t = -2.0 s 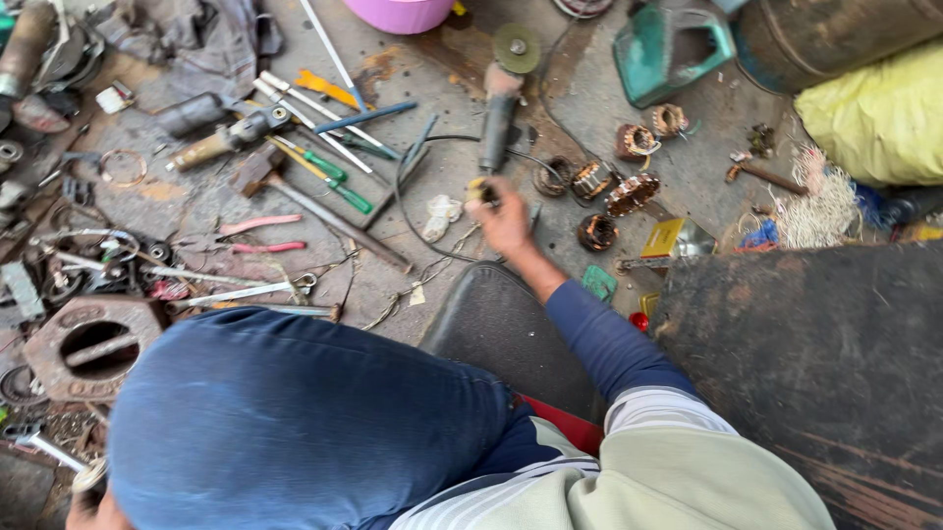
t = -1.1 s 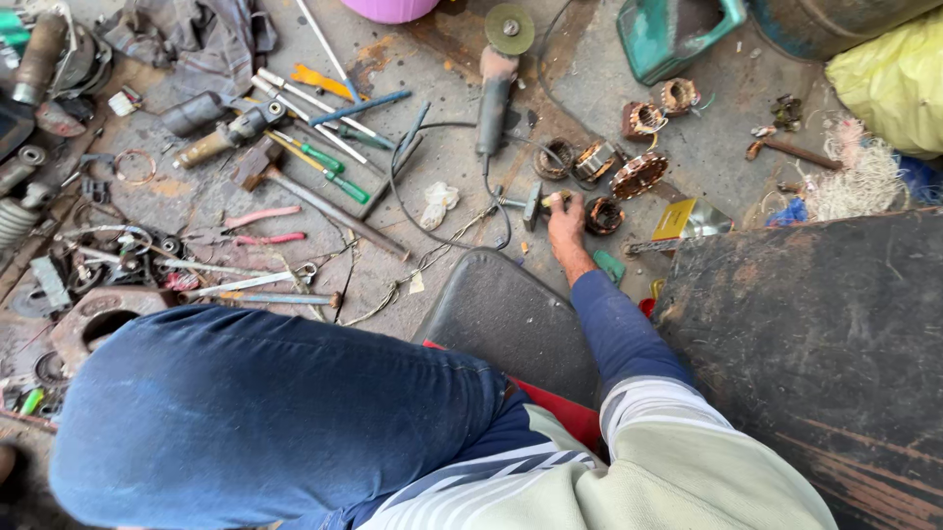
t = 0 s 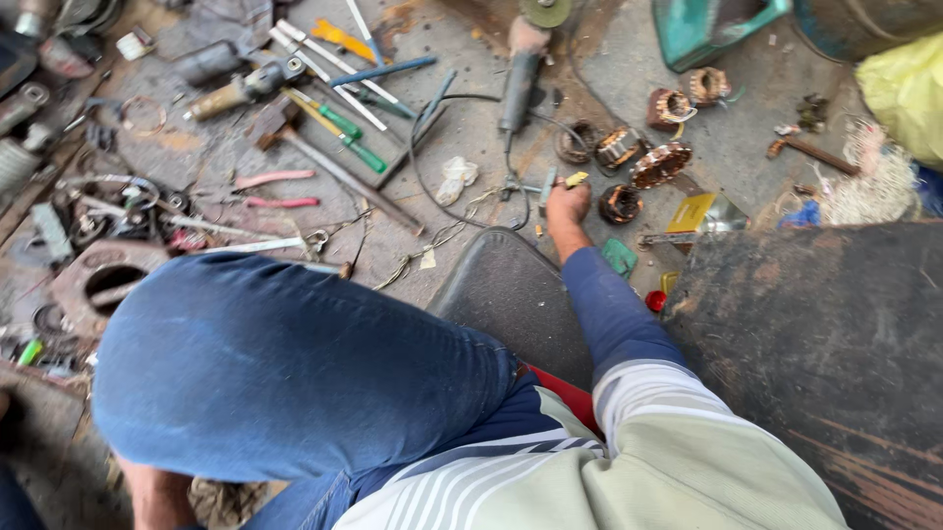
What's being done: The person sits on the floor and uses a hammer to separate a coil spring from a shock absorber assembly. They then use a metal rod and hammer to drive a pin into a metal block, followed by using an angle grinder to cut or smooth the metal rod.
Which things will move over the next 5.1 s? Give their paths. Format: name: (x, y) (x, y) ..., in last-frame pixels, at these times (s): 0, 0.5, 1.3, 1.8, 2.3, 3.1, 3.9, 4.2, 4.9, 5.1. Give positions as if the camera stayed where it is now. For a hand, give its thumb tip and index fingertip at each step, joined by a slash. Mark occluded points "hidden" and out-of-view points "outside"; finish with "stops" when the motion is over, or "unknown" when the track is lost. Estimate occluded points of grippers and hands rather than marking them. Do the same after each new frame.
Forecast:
shock absorber rod with eyelet: hidden hidden hidden hidden hidden hidden (82, 378) (142, 383) (119, 322) (170, 282)
small yellow block: (576, 178) (581, 166) (588, 180) (620, 166) (652, 139) (616, 111) stops
left hand: (167, 389)/(145, 377) (179, 387)/(157, 373) (177, 382)/(159, 359) (187, 373)/(161, 354) (189, 383)/(164, 362) (175, 377)/(154, 359) (182, 376)/(172, 372) (177, 377)/(175, 377) (157, 315)/(152, 314) (204, 285)/(186, 271)
right hand: (557, 174)/(570, 181) (557, 177)/(582, 176) (574, 185)/(591, 187) (606, 168)/(627, 168) (655, 154)/(666, 158) (526, 196)/(558, 150) (229, 238)/(195, 217) (190, 285)/(161, 263) (210, 310)/(199, 293) (209, 270)/(198, 247)

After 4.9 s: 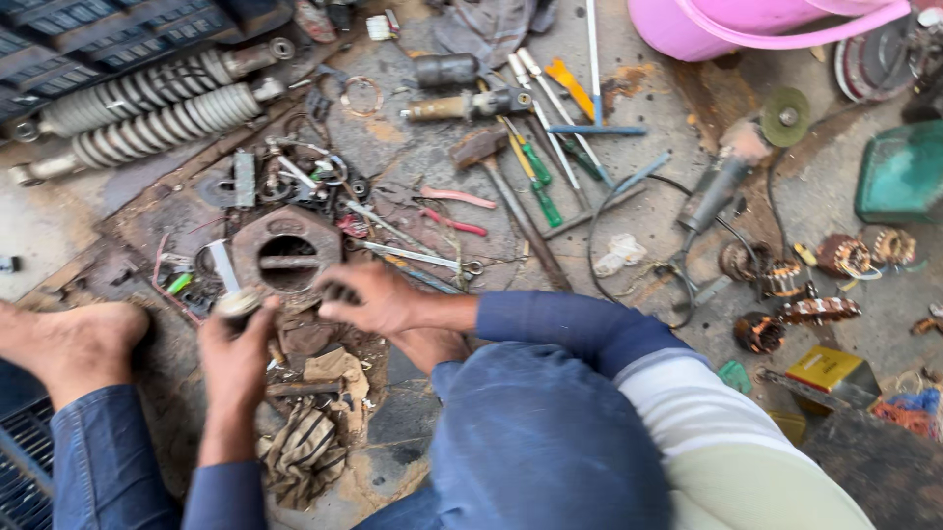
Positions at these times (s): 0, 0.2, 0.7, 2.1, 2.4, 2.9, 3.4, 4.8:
shock absorber rod with eyelet: (237, 302) (306, 279) (364, 264) (379, 260) (381, 257) (375, 258) (388, 245) (372, 240)
left hand: (273, 305)/(265, 302) (337, 291)/(320, 273) (371, 286)/(356, 264) (389, 296)/(373, 263) (386, 290)/(383, 265) (352, 281)/(392, 267) (394, 285)/(404, 285) (410, 309)/(391, 297)
right hand: (326, 315)/(318, 295) (350, 279)/(343, 255) (393, 264)/(381, 246) (395, 261)/(386, 248) (397, 254)/(388, 246) (395, 264)/(381, 245) (398, 258)/(395, 235) (394, 267)/(384, 257)

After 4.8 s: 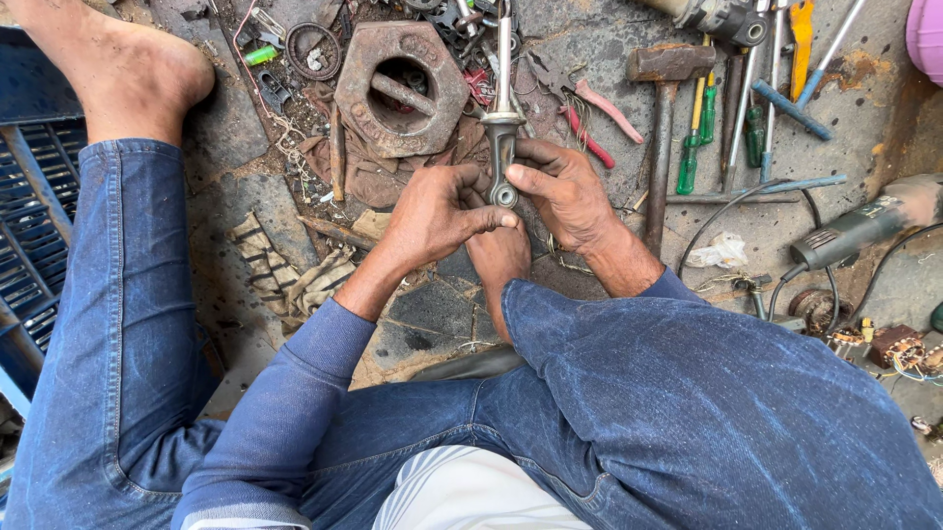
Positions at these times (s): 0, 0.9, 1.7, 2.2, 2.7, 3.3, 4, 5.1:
shock absorber rod with eyelet: (502, 124) (471, 205) (421, 175) (410, 168) (401, 176) (430, 179) (372, 102) (406, 71)
left hand: (515, 227)/(490, 200) (429, 156)/(446, 127) (407, 201)/(411, 208) (403, 202)/(407, 202) (391, 204)/(395, 207) (434, 205)/(438, 208) (338, 75)/(346, 73) (404, 31)/(404, 45)
right hand: (516, 170)/(499, 150) (508, 234)/(487, 191) (468, 223)/(460, 191) (477, 222)/(473, 201) (483, 219)/(478, 200) (483, 220)/(479, 202) (488, 219)/(484, 200) (501, 213)/(497, 196)

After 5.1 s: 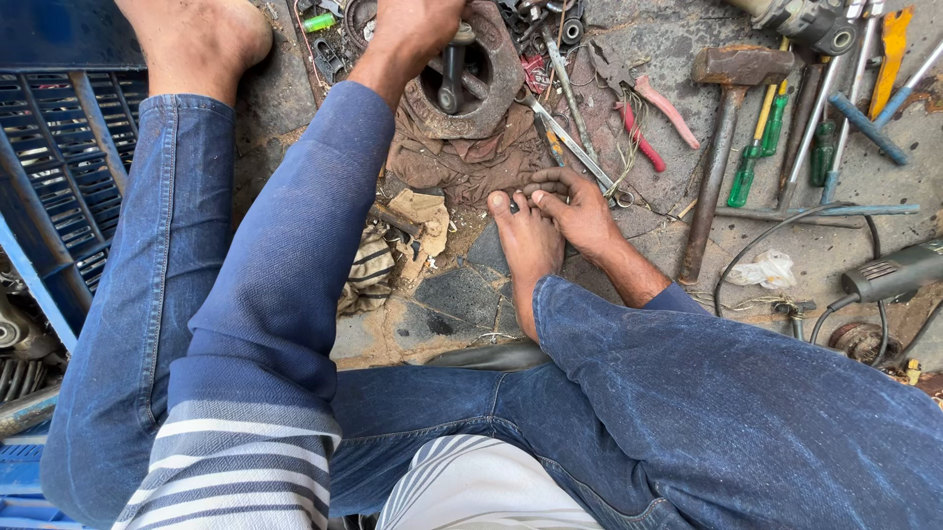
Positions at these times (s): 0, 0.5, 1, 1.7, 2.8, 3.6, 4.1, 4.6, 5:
shock absorber rod with eyelet: (455, 44) (464, 62) (474, 82) (466, 45) stops
steel punch rod: (567, 91) (567, 91) (567, 91) (567, 91) (567, 91) (567, 91) (567, 91) (567, 91) (569, 123)
silver wrench: (570, 144) (570, 144) (570, 144) (570, 144) (570, 144) (564, 150) (561, 155) (584, 121) (588, 119)
right hand: (537, 197)/(534, 180) (538, 200)/(534, 181) (538, 199)/(533, 183) (536, 206)/(533, 190) (543, 200)/(540, 183) (594, 190)/(603, 179) (598, 215)/(607, 192) (609, 190)/(615, 184) (591, 200)/(614, 191)

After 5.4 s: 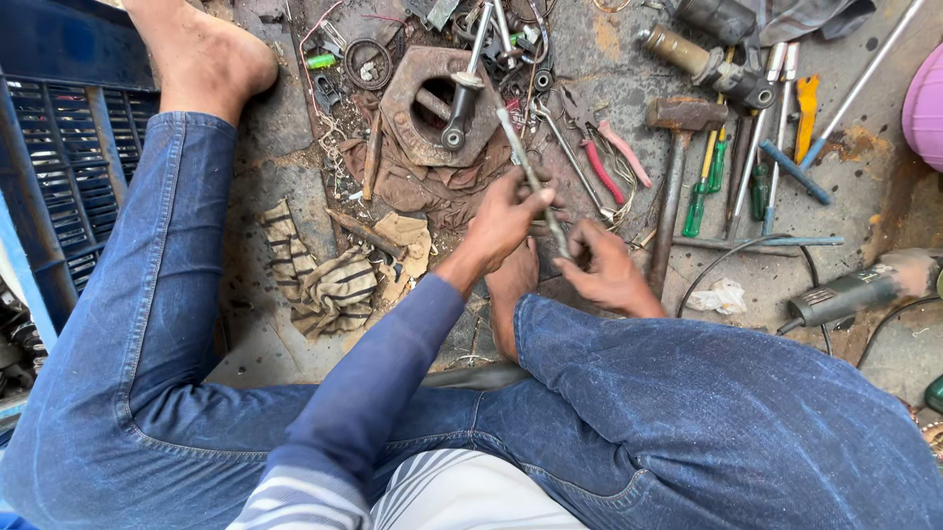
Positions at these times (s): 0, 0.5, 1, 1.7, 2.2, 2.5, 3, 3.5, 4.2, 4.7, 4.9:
steel punch rod: (532, 180) (400, 156) (450, 189) (478, 207) (475, 205) (467, 205) (456, 206) (472, 229) (470, 242) (443, 272) (457, 275)
rusty sledge hammer: (672, 177) (672, 177) (672, 177) (672, 177) (672, 177) (672, 177) (672, 177) (687, 172) outside outside outside
left hand: (548, 189)/(551, 178) (434, 150)/(431, 145) (454, 174)/(461, 165) (478, 195)/(487, 181) (483, 212)/(499, 186) (489, 210)/(496, 184) (488, 192)/(480, 174) (486, 186)/(482, 169) (488, 184)/(483, 167) (487, 196)/(485, 170) (491, 194)/(488, 178)
right hand: (555, 260)/(572, 251) (548, 236)/(562, 199) (551, 232)/(565, 198) (551, 231)/(564, 197) (547, 230)/(561, 197) (547, 230)/(560, 199) (574, 229)/(591, 202) (662, 202)/(696, 191) outside (607, 363)/(593, 340) (609, 353)/(613, 349)

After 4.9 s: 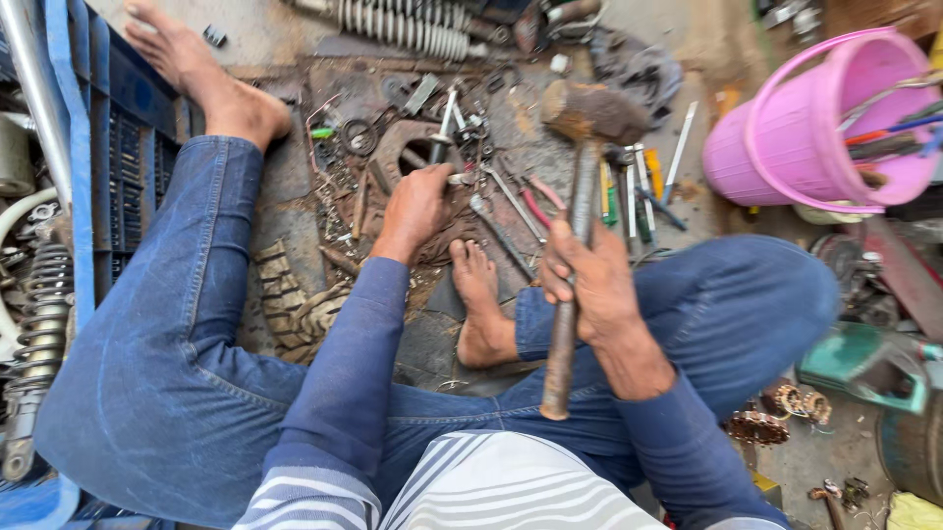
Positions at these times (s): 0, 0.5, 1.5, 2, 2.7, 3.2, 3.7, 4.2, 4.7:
steel punch rod: (454, 178) (450, 175) (446, 179) (435, 181) stops
rusty sledge hammer: (582, 191) (559, 230) (549, 193) (522, 197) (540, 180) (534, 179) (532, 167) (541, 195) (538, 200)
left hand: (451, 189)/(449, 177) (441, 190)/(450, 173) (474, 165)/(456, 176) (486, 185)/(463, 177) (483, 185)/(464, 170) (480, 191)/(464, 164) (478, 187)/(462, 160) (473, 180)/(456, 169) (475, 181)/(459, 171)
right hand: (557, 226)/(558, 235) (525, 264)/(532, 262) (550, 251)/(560, 223) (536, 219)/(530, 217) (551, 201)/(552, 213) (543, 201)/(547, 214) (542, 187)/(545, 200) (553, 214)/(548, 208) (556, 223)/(569, 242)

